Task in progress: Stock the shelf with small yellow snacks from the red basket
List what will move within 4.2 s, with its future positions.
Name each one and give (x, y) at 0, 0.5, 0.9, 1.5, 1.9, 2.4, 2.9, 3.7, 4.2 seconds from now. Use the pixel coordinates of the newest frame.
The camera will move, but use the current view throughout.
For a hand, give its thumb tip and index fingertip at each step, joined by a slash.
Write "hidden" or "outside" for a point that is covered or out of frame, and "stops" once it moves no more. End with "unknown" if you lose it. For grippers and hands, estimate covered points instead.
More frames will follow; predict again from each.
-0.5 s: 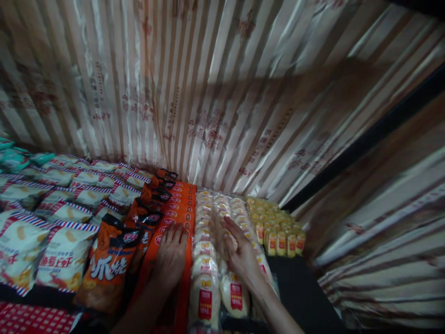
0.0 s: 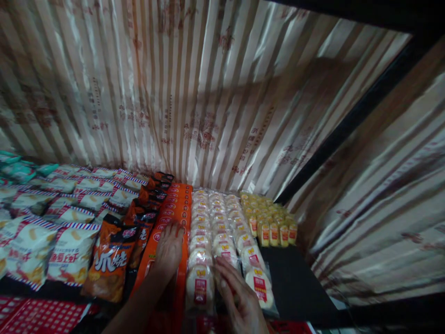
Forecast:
left hand: (176, 237)/(182, 228) (175, 237)/(181, 228) (175, 237)/(181, 226) (177, 247)/(183, 232) (176, 275)/(183, 259) (176, 296)/(184, 277) (176, 302)/(183, 284) outside/(209, 321) outside/(229, 333)
right hand: (221, 282)/(212, 267) outside/(191, 312) unknown

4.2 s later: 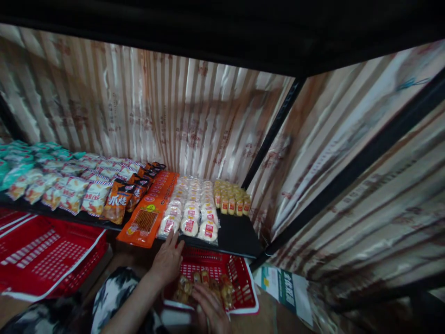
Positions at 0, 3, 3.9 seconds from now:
left hand: (178, 258)/(183, 243) (185, 324)/(191, 301) (186, 316)/(188, 313)
right hand: (199, 309)/(192, 294) outside (252, 333)/(239, 312)

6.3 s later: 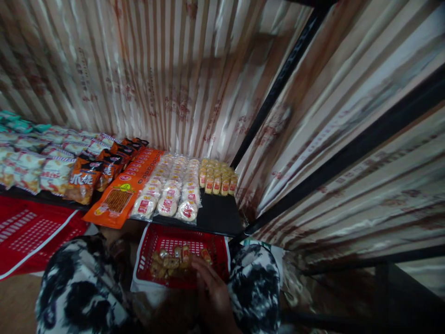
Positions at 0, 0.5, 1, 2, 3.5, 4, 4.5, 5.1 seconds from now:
round white rice cracker pack with red label: (187, 212) (187, 212) (187, 212) (187, 212) (188, 208) (190, 204) (190, 201) (189, 200)
right hand: (199, 272)/(189, 263) (199, 279)/(189, 268) (193, 223)/(190, 210) (172, 189)/(171, 180) (194, 211)/(199, 201) (197, 204)/(201, 195) (193, 205)/(201, 196) (192, 203)/(200, 196)

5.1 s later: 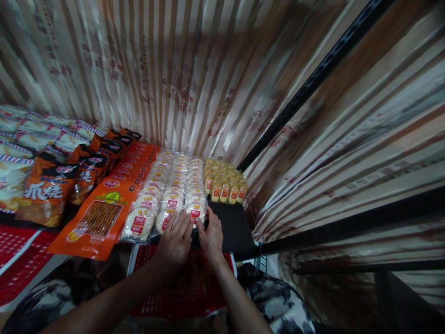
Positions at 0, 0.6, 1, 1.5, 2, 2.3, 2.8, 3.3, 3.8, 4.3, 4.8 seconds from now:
left hand: (190, 236)/(194, 223) (189, 237)/(195, 223) (177, 256)/(183, 241) (170, 249)/(176, 235) (173, 234)/(179, 222) (173, 230)/(178, 220) (152, 236)/(159, 227) (140, 229)/(145, 221) (145, 222)/(149, 214) (146, 221)/(149, 217) (148, 223)/(149, 219)
right hand: (199, 218)/(206, 208) (202, 216)/(207, 207) (201, 216)/(209, 206) (200, 217)/(208, 206) (200, 217)/(208, 205) (198, 218)/(208, 206) (187, 227)/(184, 214) (163, 226)/(158, 215) (164, 224)/(159, 213) (176, 221)/(172, 207) (196, 223)/(200, 207)

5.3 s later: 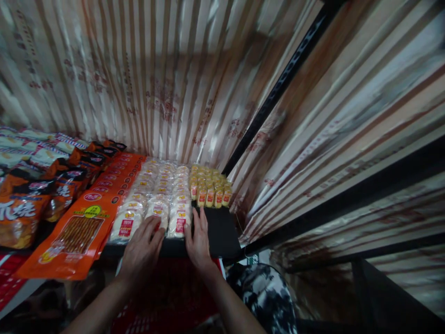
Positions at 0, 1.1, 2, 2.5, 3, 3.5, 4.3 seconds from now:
left hand: (159, 235)/(163, 229) (190, 235)/(199, 226) (204, 209)/(206, 198) (207, 214)/(206, 206) (202, 213)/(202, 203) stops
right hand: (187, 225)/(192, 210) (212, 210)/(212, 200) (210, 211)/(208, 201) (211, 211)/(208, 202) (207, 213)/(203, 202) (205, 209)/(199, 199) (211, 210)/(209, 200)

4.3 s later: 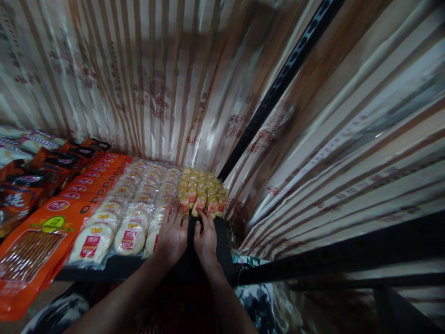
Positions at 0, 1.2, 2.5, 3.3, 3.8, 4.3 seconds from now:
left hand: (185, 226)/(187, 214) (189, 227)/(193, 216) (188, 227)/(192, 219) (193, 230)/(196, 221) (194, 234)/(198, 225) (193, 234)/(197, 224)
right hand: (200, 223)/(198, 211) (202, 222)/(199, 209) (201, 221)/(197, 209) (202, 222)/(199, 209) (213, 220)/(213, 207) (213, 216)/(214, 203)

